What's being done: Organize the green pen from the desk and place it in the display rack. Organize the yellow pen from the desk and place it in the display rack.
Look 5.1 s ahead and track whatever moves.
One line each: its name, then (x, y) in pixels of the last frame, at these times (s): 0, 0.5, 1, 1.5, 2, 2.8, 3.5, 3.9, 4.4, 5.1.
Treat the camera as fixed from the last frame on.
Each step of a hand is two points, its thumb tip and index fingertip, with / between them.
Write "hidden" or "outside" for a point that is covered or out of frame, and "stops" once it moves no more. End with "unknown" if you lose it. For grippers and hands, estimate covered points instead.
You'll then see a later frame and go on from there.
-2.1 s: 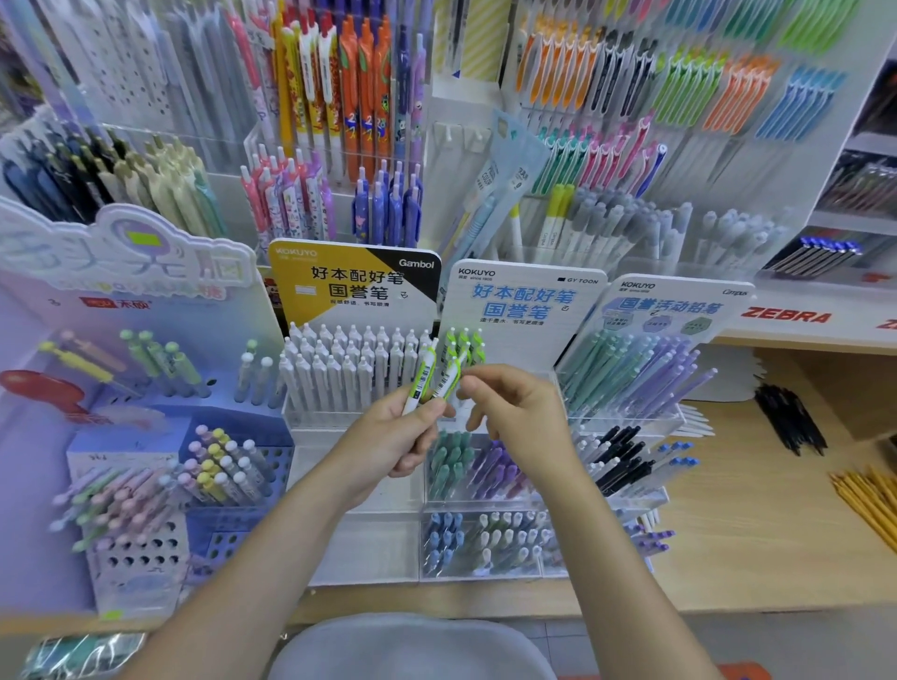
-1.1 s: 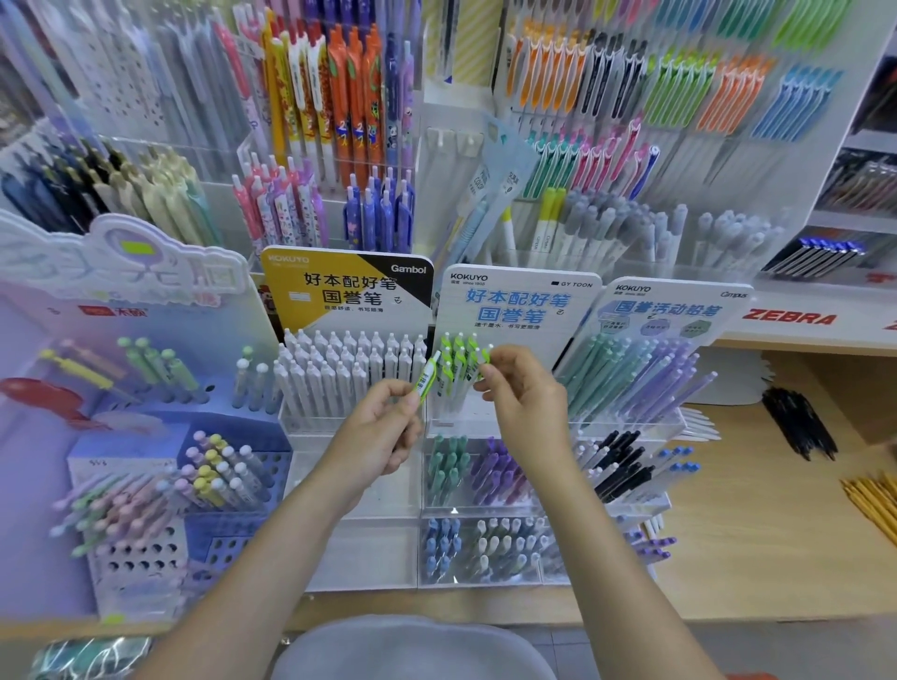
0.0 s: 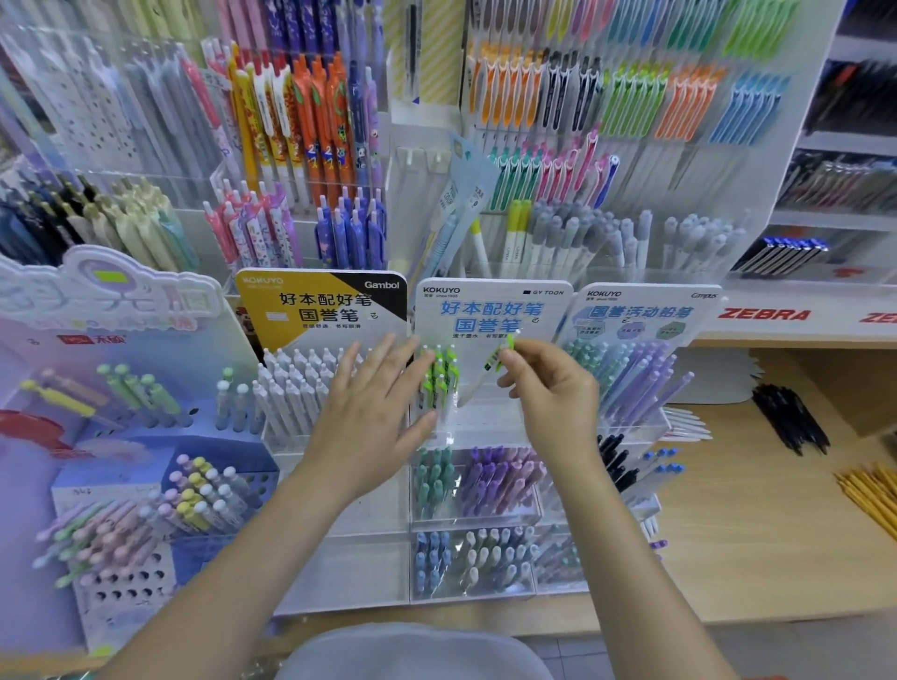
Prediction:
green and white pen: (488, 369) (453, 396) (442, 398) hidden hidden hidden hidden hidden hidden hidden
pile of yellow pens: (872, 498) (872, 498) (872, 498) (872, 498) (872, 498) (882, 504) (823, 511) (768, 513) (781, 512) (778, 507)
left hand: (430, 407)/(424, 355) (430, 416)/(427, 361) (438, 414)/(430, 357) (788, 635)/(753, 586) outside/(871, 568) outside/(856, 485) (839, 508)/(801, 486) (769, 512)/(738, 491) (779, 515)/(739, 488) (879, 486)/(835, 472)
right hand: (507, 356)/(503, 346) (457, 391)/(456, 382) (486, 416)/(495, 390) (889, 654)/(880, 625) outside outside (854, 509)/(845, 491) (789, 510)/(794, 506) (789, 506)/(792, 508) (865, 471)/(860, 474)

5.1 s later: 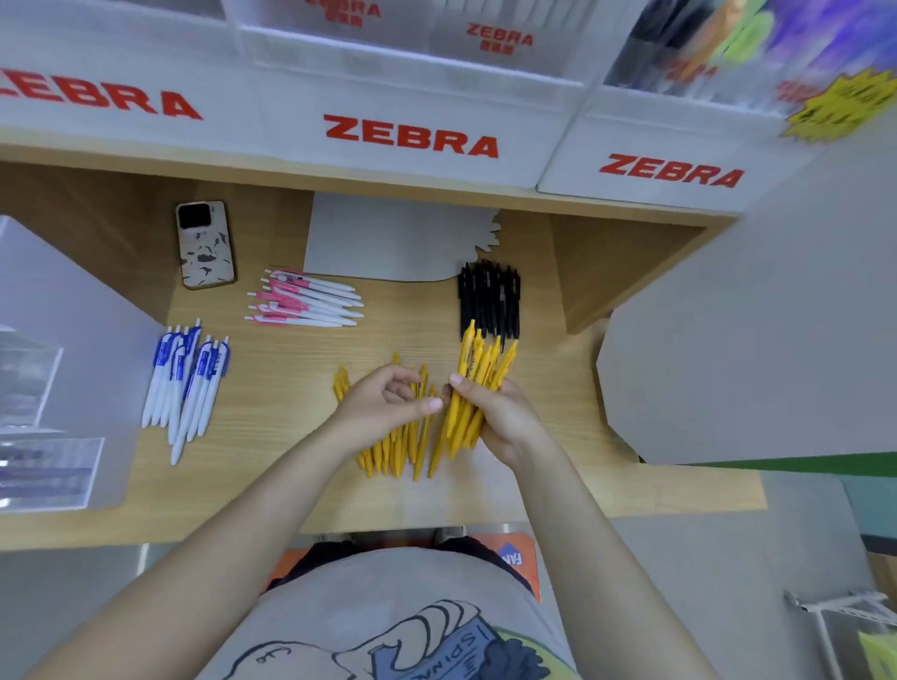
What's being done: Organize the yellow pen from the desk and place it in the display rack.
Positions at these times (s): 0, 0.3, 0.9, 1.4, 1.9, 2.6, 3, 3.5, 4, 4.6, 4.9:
bunch of yellow pens: (476, 386) (522, 345) (519, 368) (145, 529) outside outside outside outside outside outside outside
left hand: (443, 402)/(420, 379) (526, 400)/(519, 390) (544, 412)/(540, 391) (184, 592)/(198, 588) outside outside outside outside outside outside outside
right hand: (450, 380)/(451, 384) (491, 348)/(492, 349) (496, 362)/(471, 367) (88, 542)/(109, 552) outside outside outside outside outside outside outside

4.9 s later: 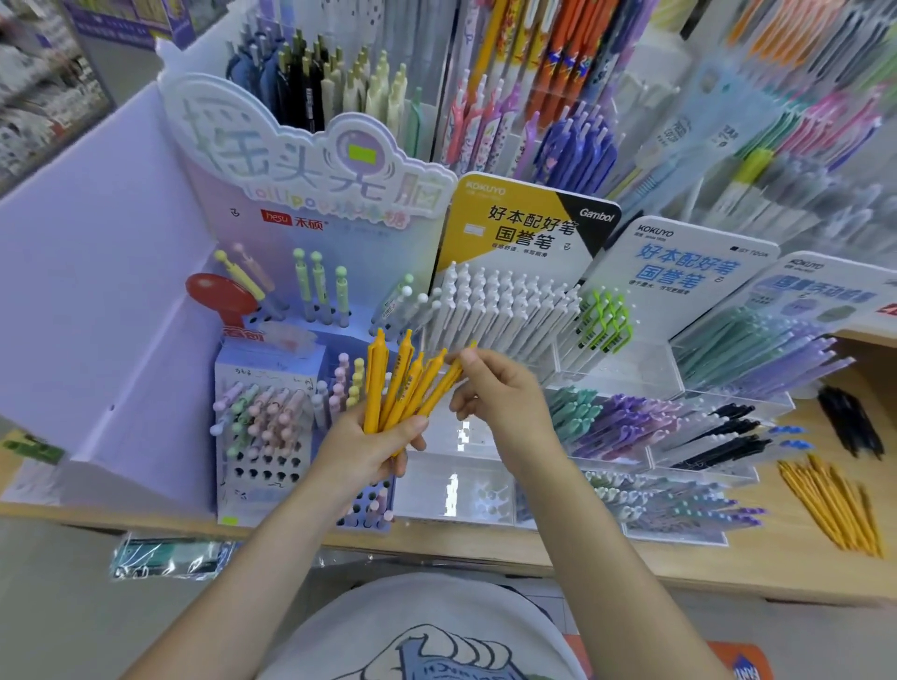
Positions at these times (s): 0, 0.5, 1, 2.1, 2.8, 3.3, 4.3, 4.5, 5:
bunch of yellow pens: (397, 386) (378, 372) (383, 374) (419, 376) (400, 376) (400, 379) (408, 382) stops
yellow pen: (446, 381) (465, 375) (440, 384) hidden (441, 388) stops
yellow pen: hidden hidden hidden (477, 387) (472, 378) (457, 386) stops
yellow pen: hidden hidden hidden hidden hidden hidden (485, 384) (508, 379) (497, 380)
left hand: (417, 413)/(417, 425) (399, 397)/(401, 409) (403, 400)/(406, 412) (446, 407)/(436, 407) (419, 393)/(419, 415) (417, 395)/(423, 414) (430, 399)/(443, 412) (429, 402)/(448, 410) (421, 404)/(442, 412)
right hand: (464, 353)/(445, 361) (486, 361)/(470, 354) (450, 372)/(436, 371) (495, 362)/(478, 356) (490, 363)/(474, 355) (461, 376)/(468, 368) (522, 354)/(514, 354) (538, 361)/(533, 359) (517, 370)/(514, 365)

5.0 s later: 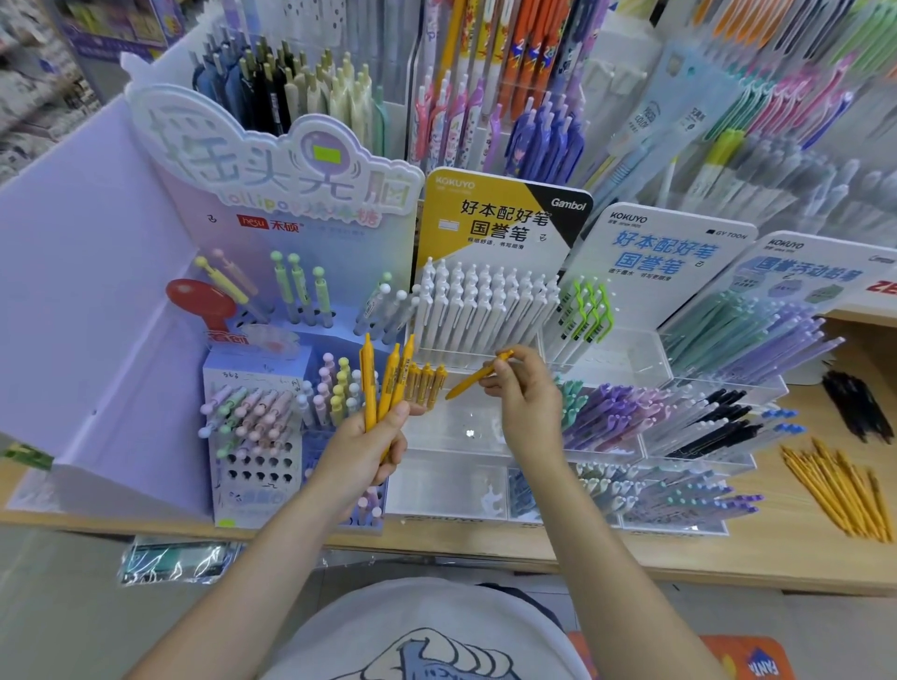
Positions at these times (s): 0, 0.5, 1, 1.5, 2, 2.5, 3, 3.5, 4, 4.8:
bunch of yellow pens: (385, 381) (386, 380) (417, 389) (428, 377) (410, 376) (406, 373) (417, 379) hidden hidden hidden
yellow pen: (479, 374) (448, 387) stops
yellow pen: hidden hidden (451, 388) (501, 378) (484, 376) (462, 384) stops
yellow pen: hidden hidden hidden hidden hidden hidden hidden (499, 382) (491, 374) (472, 389)
left hand: (403, 400)/(425, 407) (403, 398)/(425, 406) (444, 420)/(443, 435) (446, 395)/(460, 400) (422, 398)/(438, 411) (415, 393)/(428, 408) (428, 399)/(440, 414) (425, 401)/(435, 420) (424, 397)/(434, 412) (436, 395)/(447, 408)
right hand: (500, 364)/(497, 358) (451, 381)/(449, 372) (457, 374)/(444, 377) (530, 355)/(528, 353) (497, 366)/(498, 359) (464, 374)/(467, 369) (471, 364)/(465, 363) (519, 355)/(516, 342) (509, 362)/(502, 358) (493, 374)/(489, 368)

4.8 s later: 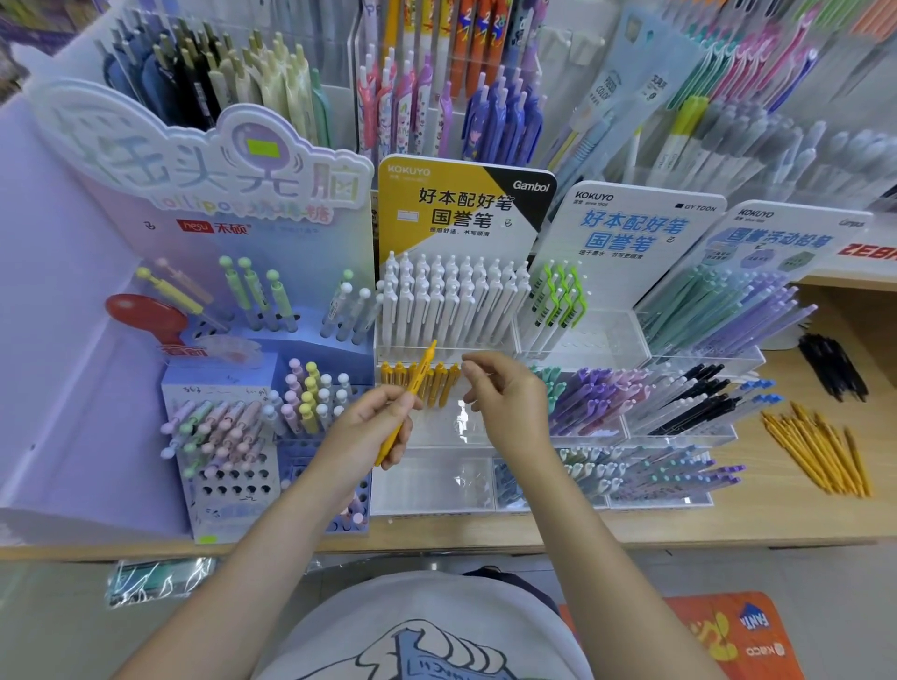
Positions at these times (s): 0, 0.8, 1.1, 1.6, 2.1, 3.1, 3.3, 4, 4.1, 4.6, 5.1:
yellow pen: (406, 401) (494, 371) (475, 380) (456, 383) (456, 383) hidden hidden hidden hidden hidden hidden
left hand: (409, 395)/(422, 407) (448, 410)/(434, 355) (442, 410)/(433, 353) (440, 403)/(433, 349) (440, 391)/(431, 348) (874, 474)/(818, 455) (827, 462)/(785, 432) (818, 443)/(805, 431) (819, 442)/(801, 429) (804, 427)/(800, 431) outside/(881, 437)
right hand: (468, 367)/(464, 361) (509, 358)/(508, 345) (484, 367)/(483, 359) (470, 369)/(465, 368) (495, 377)/(490, 360) outside (873, 466)/(873, 472) (825, 439)/(826, 442) (825, 440)/(825, 442) (827, 440)/(840, 446) (884, 427)/(879, 435)

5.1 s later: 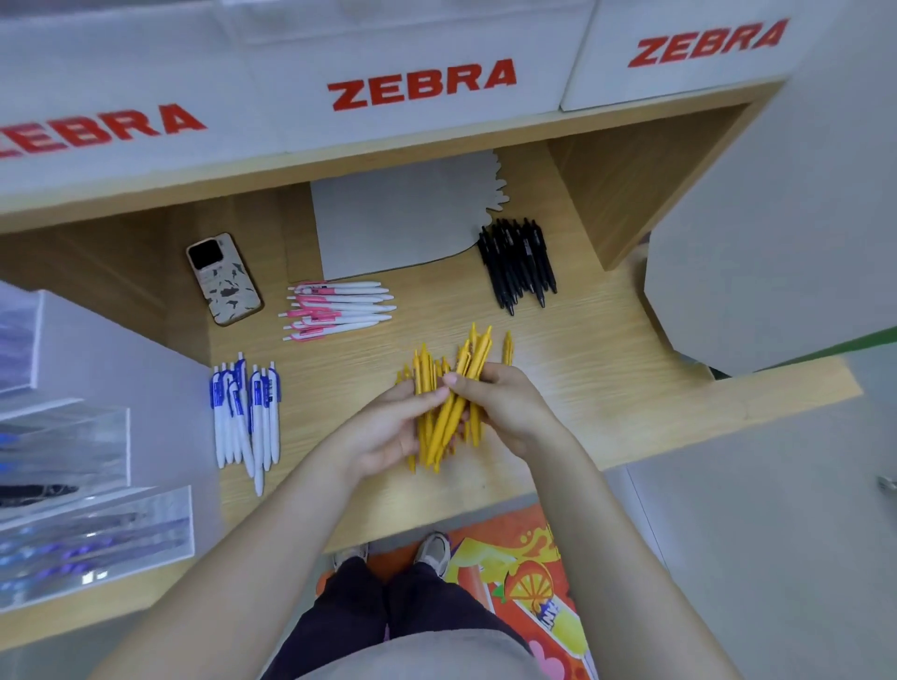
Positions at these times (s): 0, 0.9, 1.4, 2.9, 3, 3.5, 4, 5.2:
bunch of yellow pens: (446, 400) (91, 599) outside outside outside outside outside outside
left hand: (452, 393)/(463, 386) (127, 630)/(146, 573) outside outside outside outside outside outside
right hand: (445, 379)/(448, 388) (139, 546)/(135, 576) outside outside outside outside outside outside

